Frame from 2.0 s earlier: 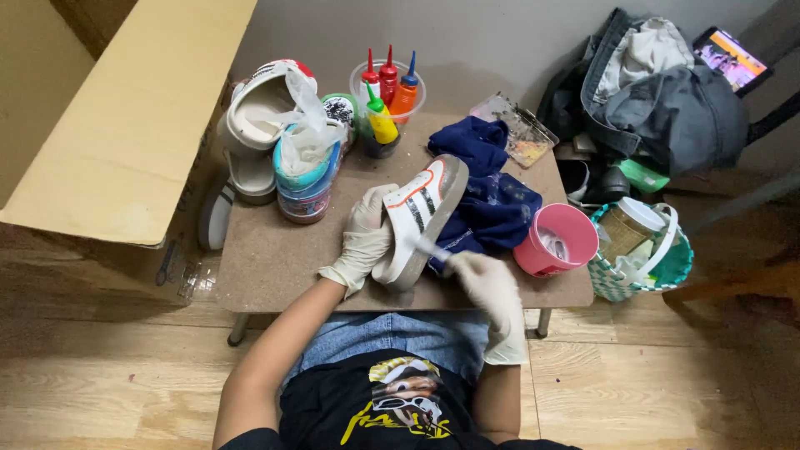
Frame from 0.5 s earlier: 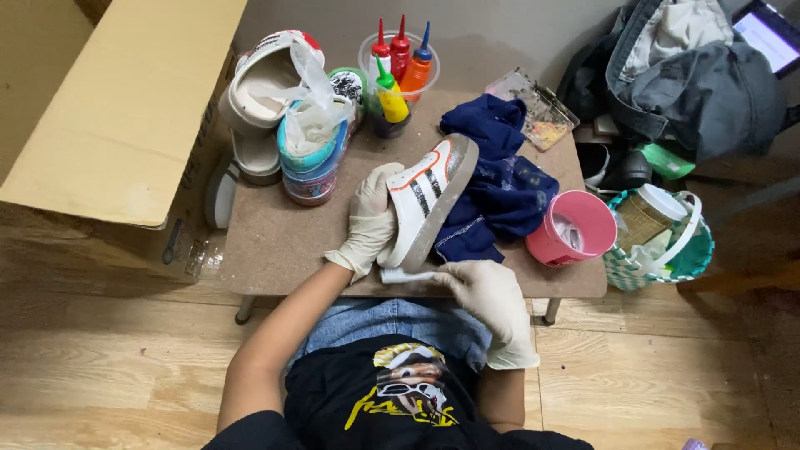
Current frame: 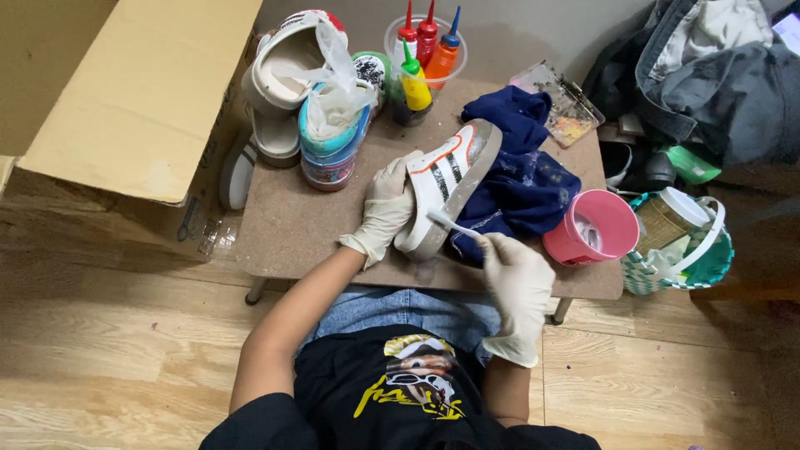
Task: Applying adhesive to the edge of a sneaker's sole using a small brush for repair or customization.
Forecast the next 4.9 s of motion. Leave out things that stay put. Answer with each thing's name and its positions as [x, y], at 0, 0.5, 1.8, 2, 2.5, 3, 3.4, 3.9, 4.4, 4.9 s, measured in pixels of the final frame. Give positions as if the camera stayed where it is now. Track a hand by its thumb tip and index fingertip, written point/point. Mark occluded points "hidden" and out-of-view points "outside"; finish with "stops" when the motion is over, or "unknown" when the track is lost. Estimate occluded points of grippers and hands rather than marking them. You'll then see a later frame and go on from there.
white toothbrush: [465, 231] [463, 242] [462, 235] [492, 209] [464, 231] [484, 215] [491, 205] [477, 226] [465, 230] [463, 226]
right hand: [481, 241]/[480, 237] [473, 246]/[473, 244] [469, 242]/[470, 236] [502, 222]/[499, 218] [473, 239]/[473, 234] [490, 226]/[487, 221] [498, 219]/[497, 216] [483, 232]/[482, 228] [474, 243]/[467, 243] [468, 238]/[463, 239]

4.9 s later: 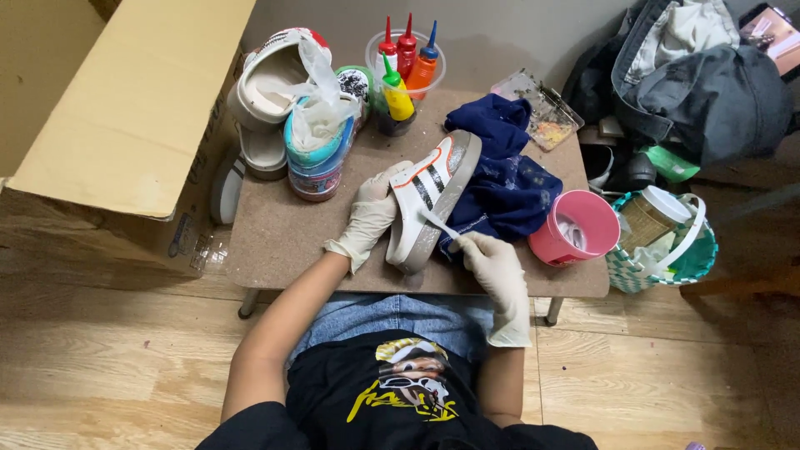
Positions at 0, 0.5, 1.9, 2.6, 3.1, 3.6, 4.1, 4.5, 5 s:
white toothbrush: [451, 233] [469, 223] [469, 224] [470, 221] [473, 221] [462, 228] [475, 222] [475, 222] [462, 236]
right hand: [457, 244]/[452, 245] [476, 233]/[470, 232] [478, 236]/[468, 234] [479, 232]/[471, 228] [481, 231]/[472, 228] [470, 238]/[461, 237] [483, 233]/[471, 233] [483, 232]/[472, 232] [472, 243]/[464, 243]

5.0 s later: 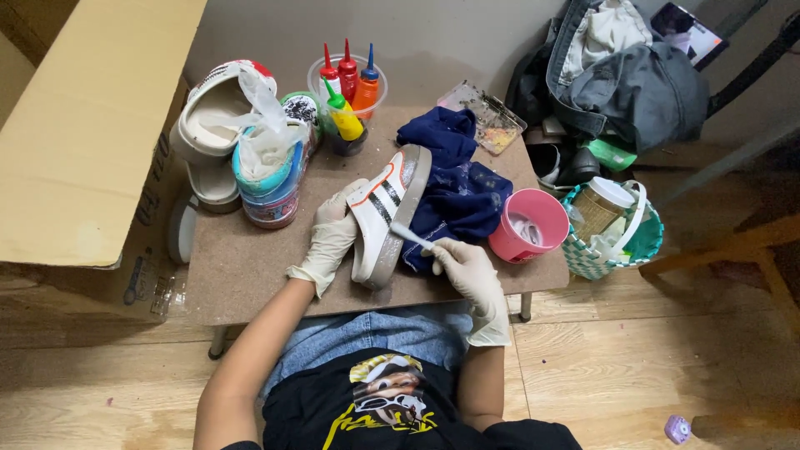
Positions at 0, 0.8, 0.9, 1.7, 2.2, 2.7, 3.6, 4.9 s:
white toothbrush: [424, 244] [429, 234] [429, 234] [435, 228] [431, 230] [433, 230] stops

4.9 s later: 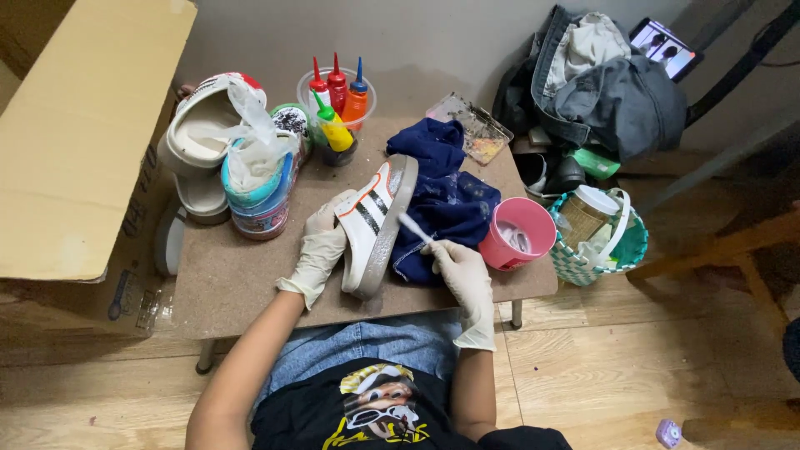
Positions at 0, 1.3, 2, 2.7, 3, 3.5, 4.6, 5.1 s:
white toothbrush: [426, 239] [430, 246] [422, 249] [424, 243] [428, 242] [414, 259] [408, 255] [427, 243]
right hand: [430, 247]/[424, 253] [434, 253]/[433, 253] [425, 256]/[423, 260] [427, 252]/[423, 260] [432, 251]/[428, 258] [416, 264]/[416, 274] [415, 260]/[412, 272] [430, 249]/[427, 258]

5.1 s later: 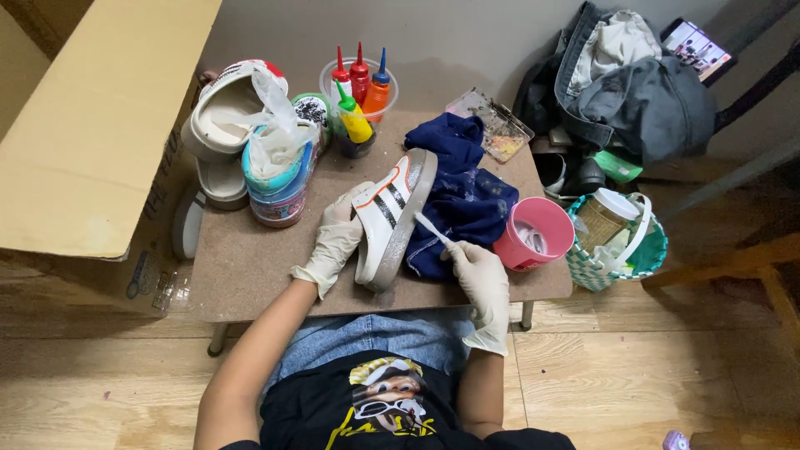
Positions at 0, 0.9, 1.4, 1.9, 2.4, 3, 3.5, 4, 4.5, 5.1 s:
white toothbrush: [442, 238] [432, 242] [419, 246] [442, 234] [452, 236] [426, 239] [435, 237] [433, 242] [416, 241] [440, 231]
right hand: [445, 244]/[442, 252] [435, 247]/[433, 252] [424, 249]/[422, 251] [445, 239]/[442, 247] [460, 241]/[459, 244] [432, 246]/[428, 262] [441, 243]/[438, 258] [438, 249]/[436, 266] [419, 247]/[421, 249] [443, 236]/[439, 254]

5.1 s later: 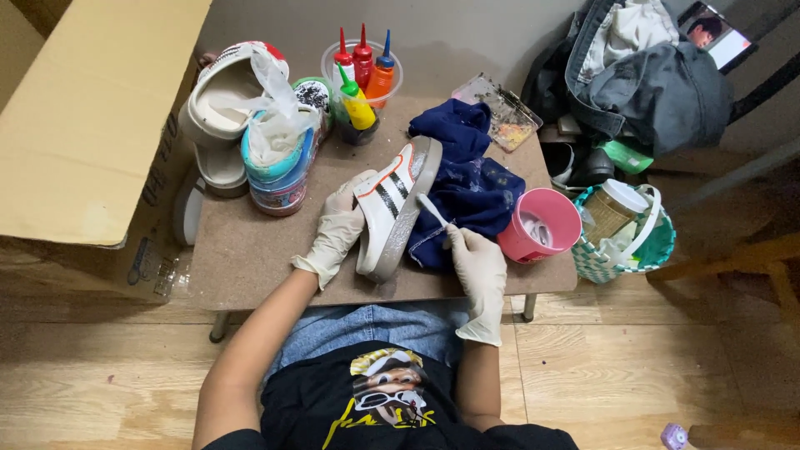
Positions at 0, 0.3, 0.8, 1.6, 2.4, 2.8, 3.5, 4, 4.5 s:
white toothbrush: [444, 222] [417, 231] [435, 225] [407, 237] [407, 237] [408, 239] [429, 235] [396, 244] [433, 232]
right hand: [447, 228]/[442, 246] [424, 236]/[421, 250] [438, 230]/[436, 242] [414, 244]/[413, 247] [413, 243]/[410, 249] [414, 243]/[410, 246] [438, 242]/[438, 248] [405, 247]/[404, 255] [443, 239]/[443, 245]

